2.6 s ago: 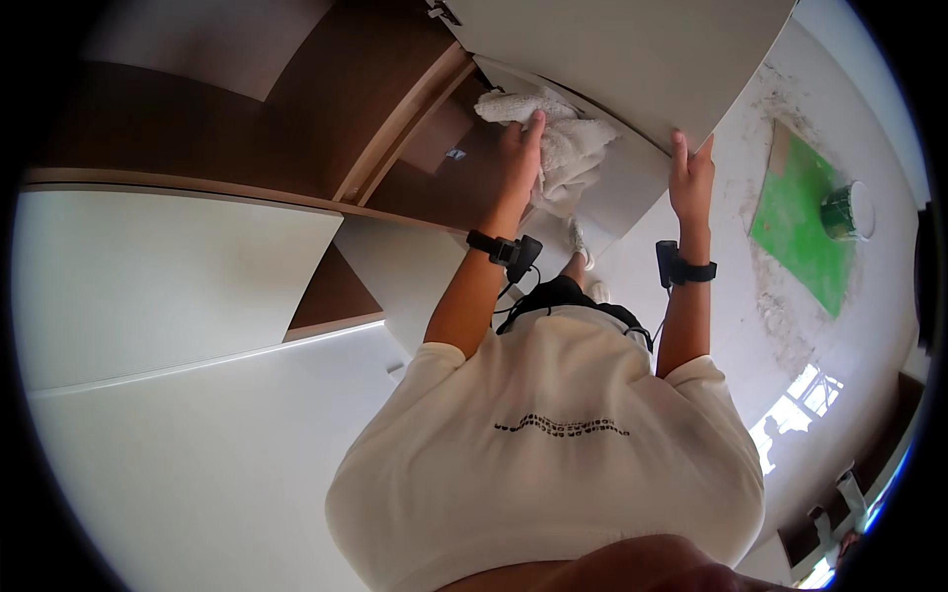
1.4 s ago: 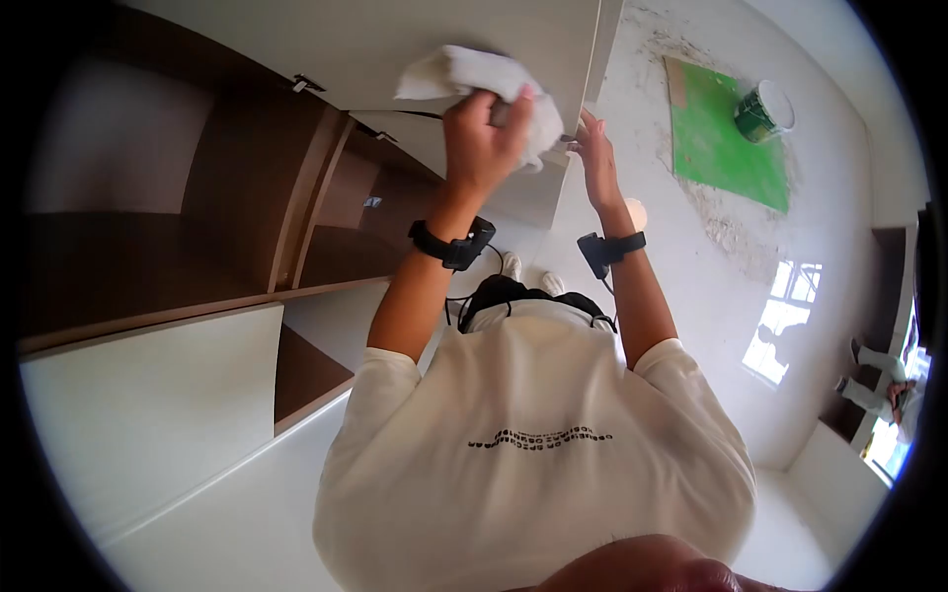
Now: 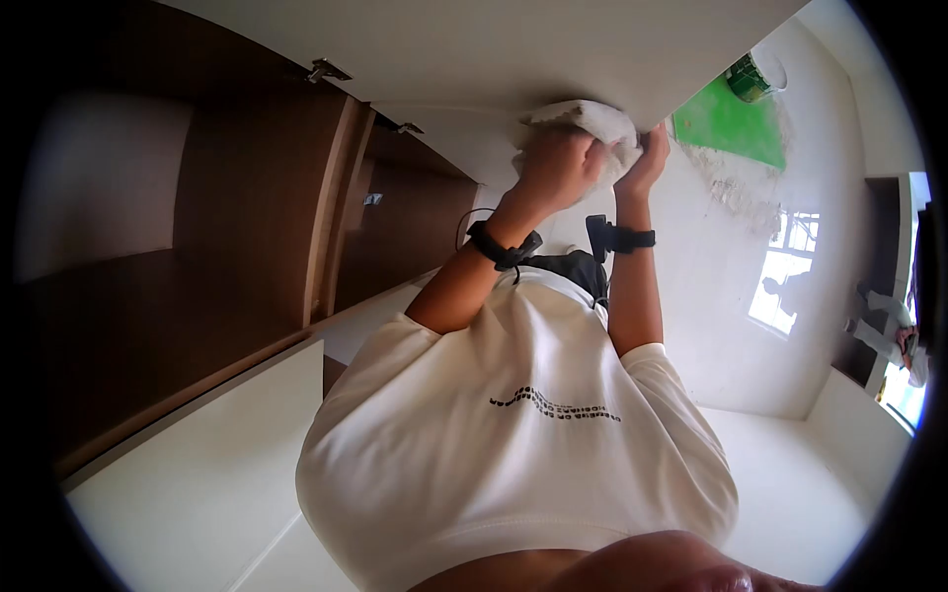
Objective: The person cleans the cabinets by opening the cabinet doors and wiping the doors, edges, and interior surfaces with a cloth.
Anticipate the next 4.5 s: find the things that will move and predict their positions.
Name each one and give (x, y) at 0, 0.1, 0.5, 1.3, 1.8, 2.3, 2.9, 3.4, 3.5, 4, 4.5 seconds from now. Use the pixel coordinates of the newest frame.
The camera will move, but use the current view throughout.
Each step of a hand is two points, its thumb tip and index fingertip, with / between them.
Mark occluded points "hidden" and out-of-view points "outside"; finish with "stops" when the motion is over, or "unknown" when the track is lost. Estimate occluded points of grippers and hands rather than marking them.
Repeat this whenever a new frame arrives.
white cloth: (590, 130) (607, 140) (548, 156) (560, 169) (433, 127) (398, 130) (405, 132) (396, 128) (408, 126) (432, 140) (510, 117)
tall white cabinet door: (504, 47) (507, 53) (509, 63) (557, 67) (569, 37) (563, 23) (570, 20) (566, 16) (567, 9) (551, 53) (494, 33)
left hand: (611, 144)/(602, 141) (621, 155)/(614, 150) (572, 162)/(562, 157) (559, 164)/(560, 151) (372, 98)/(385, 94) (351, 94)/(353, 107) (374, 95)/(371, 110) (361, 82)/(362, 94) (366, 89)/(367, 102) (387, 92)/(388, 101) (505, 99)/(476, 106)
right hand: (657, 121)/(637, 109) (660, 125)/(638, 112) (659, 125)/(638, 104) (654, 150)/(636, 123) (657, 138)/(640, 118) (649, 131)/(633, 116) (646, 136)/(638, 116) (626, 145)/(633, 126) (629, 141)/(630, 122) (631, 148)/(620, 137) (649, 133)/(617, 132)

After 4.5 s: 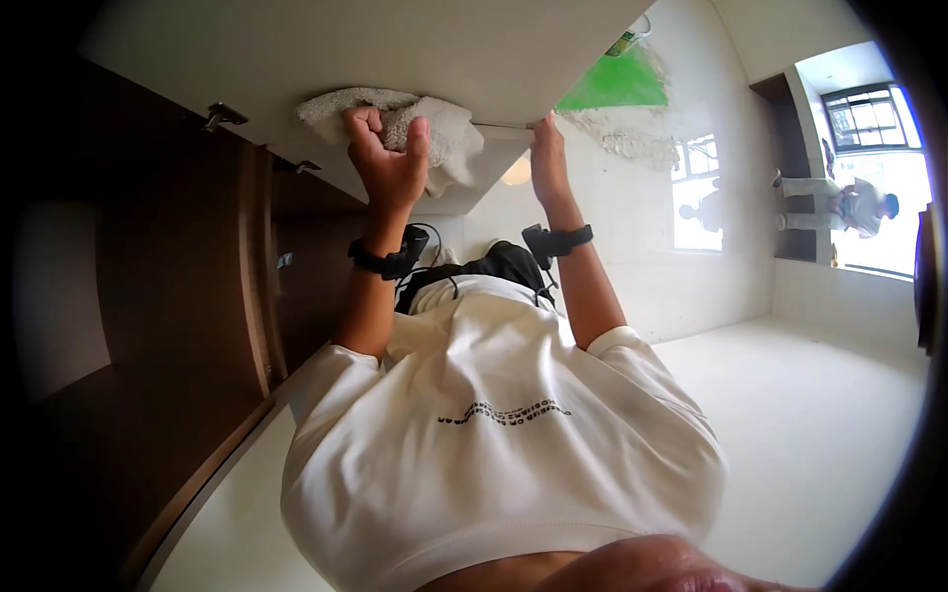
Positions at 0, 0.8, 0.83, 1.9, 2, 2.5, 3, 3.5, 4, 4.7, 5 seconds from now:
white cloth: (422, 130) (358, 179) (344, 186) (283, 227) (280, 240) (303, 365) (184, 371) (198, 338) (159, 330) (142, 333) (145, 338)
tall white cabinet door: (385, 52) (306, 64) stops
left hand: (414, 114)/(385, 128) (238, 167)/(306, 165) (228, 178)/(294, 171) unknown
right hand: (549, 111)/(517, 120) (473, 216)/(479, 140) (430, 232)/(425, 141) (278, 230)/(256, 188) (283, 248)/(253, 213) (302, 366)/(264, 351) (222, 374)/(174, 384) (195, 334)/(174, 352) (162, 357)/(145, 368) (166, 352)/(139, 357) (179, 343)/(152, 360)

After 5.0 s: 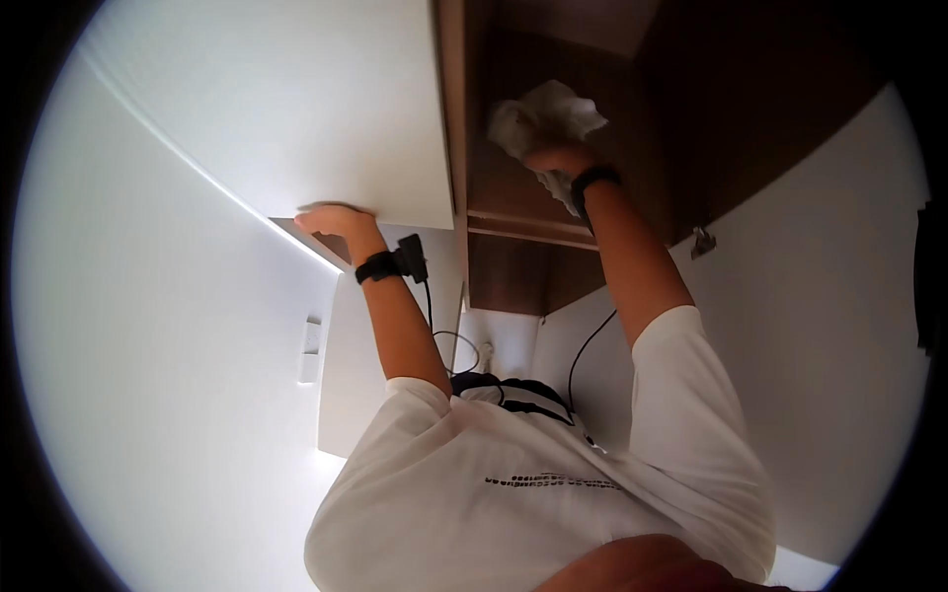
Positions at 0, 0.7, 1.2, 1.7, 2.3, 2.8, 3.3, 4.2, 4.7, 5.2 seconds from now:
white cloth: (542, 121) (547, 150) (554, 152) (559, 196) (552, 454) (684, 574) (681, 549) (665, 531) (588, 535) (547, 532)
tall white cabinet door: (822, 333) (822, 333) (822, 333) (822, 333) (822, 333) (822, 333) (764, 424) (759, 467) (742, 483) (752, 470)
short white cabinet door: (581, 355) (581, 355) (581, 355) (581, 355) (581, 355) (581, 355) (581, 355) (581, 355) (610, 422) (600, 413)
left hand: (297, 215)/(308, 200) (303, 197)/(319, 176) (313, 188)/(328, 169) (348, 178)/(366, 157) (387, 175)/(405, 160) (382, 187)/(398, 157) (380, 184)/(397, 156) (584, 378)/(638, 373) (637, 428)/(652, 408) (629, 481)/(633, 448)
right hand: (532, 156)/(518, 116) (525, 197)/(514, 150) (499, 187)/(523, 149) (506, 235)/(524, 204) (549, 479)/(569, 463) (664, 571)/(694, 587) (682, 567)/(699, 545) (668, 539)/(690, 523) (612, 531)/(640, 489) (561, 529)/(583, 483)

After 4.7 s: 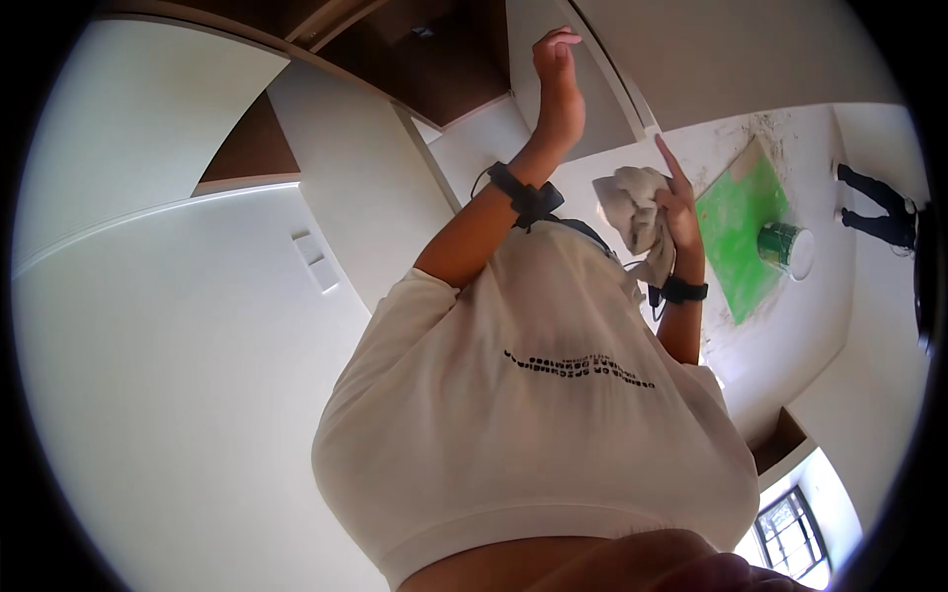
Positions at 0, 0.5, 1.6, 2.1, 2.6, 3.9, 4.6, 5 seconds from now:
white cloth: (637, 215) (586, 230) (544, 231) (566, 182) (526, 198) (496, 164) (530, 179) (544, 196)
tall white cabinet door: (733, 52) (717, 39) stops
short white cabinet door: (570, 89) (535, 75) (515, 42) (518, 35) stops
left hand: (553, 48)/(570, 34) (599, 106)/(583, 78) (500, 116)/(507, 90) (360, 108)/(434, 32) (404, 62)/(497, 12) (445, 26)/(571, 56) (594, 112)/(616, 119) (602, 138)/(626, 133)
right hand: (657, 196)/(653, 137) (597, 218)/(582, 155) (552, 218)/(523, 153) (585, 165)/(557, 105) (542, 182)/(480, 112) (487, 106)/(489, 96) (536, 130)/(530, 125) (553, 149)/(550, 142)

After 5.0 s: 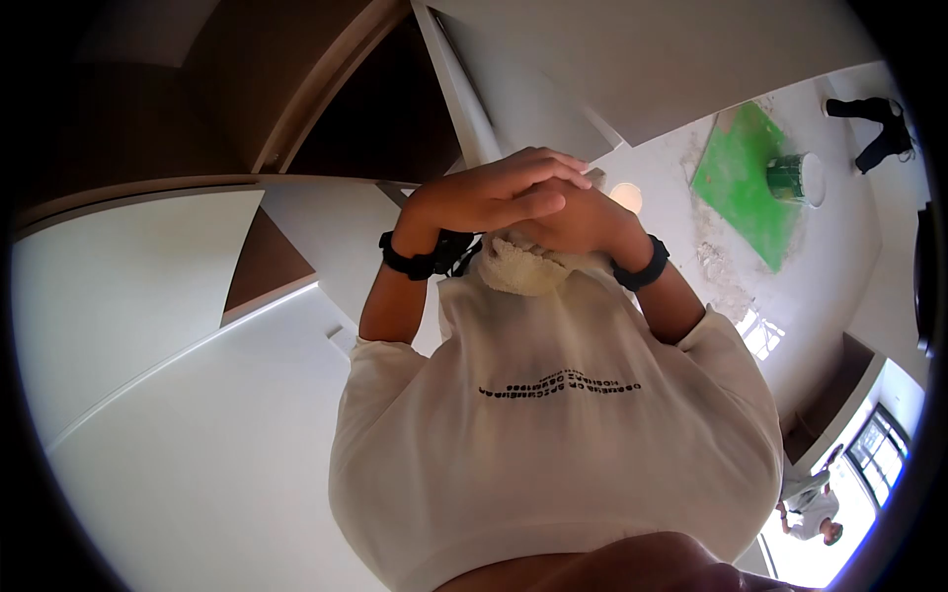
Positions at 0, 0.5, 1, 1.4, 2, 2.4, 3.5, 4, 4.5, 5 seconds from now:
white cloth: (524, 265) (553, 209) (458, 72) (463, 64) (499, 140) (462, 105) (498, 133) (548, 160) (573, 170) (578, 161)
tall white cabinet door: (652, 52) (652, 52) (652, 52) (650, 28) (639, 111) (646, 121) (601, 98) (623, 121) (637, 72) (633, 76)
short white cabinet door: (456, 96) (456, 96) (499, 162) (508, 163) (540, 197) (528, 181) (533, 204) (596, 245) (621, 204) (650, 240)
left hand: (555, 198)/(579, 178) (569, 238)/(540, 143) (462, 94)/(449, 57) (477, 95)/(441, 50) (509, 175)/(473, 129) (476, 112)/(439, 77) (513, 144)/(461, 104) (561, 164)/(536, 130) (572, 167)/(576, 157) (598, 171)/(567, 141)
right hand: (518, 217)/(515, 210) (613, 178)/(595, 155) (672, 145)/(731, 94) unknown

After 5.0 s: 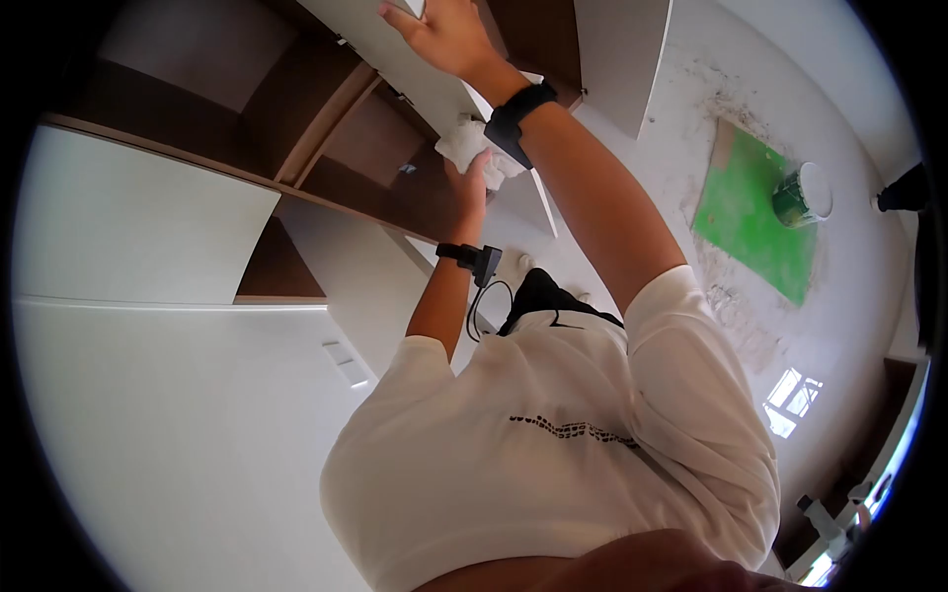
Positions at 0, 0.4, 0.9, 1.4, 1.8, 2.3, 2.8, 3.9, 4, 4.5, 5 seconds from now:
white cloth: (474, 149) (549, 205) (518, 225) (525, 193) (529, 205) (529, 244) (558, 260) (697, 102) (702, 93) (724, 39) outside
short white cabinet door: (489, 166) (492, 146) (492, 146) (498, 141) (492, 145) (476, 155) (474, 155) hidden hidden hidden hidden
left hand: (486, 152)/(468, 139) (541, 204)/(531, 182) (514, 227)/(499, 207) (529, 201)/(501, 160) (534, 204)/(519, 174) (532, 229)/(521, 206) (566, 257)/(563, 240) (690, 74)/(693, 97) (692, 70)/(696, 88) outside outside
right hand: (389, 6)/outside (409, 19)/outside (509, 89)/(526, 63) (516, 135)/(519, 96) (526, 150)/(511, 118) (517, 192)/(519, 155) (669, 362)/(668, 363) (695, 106)/(703, 87) (704, 94)/(713, 73) (736, 36)/(740, 37) outside

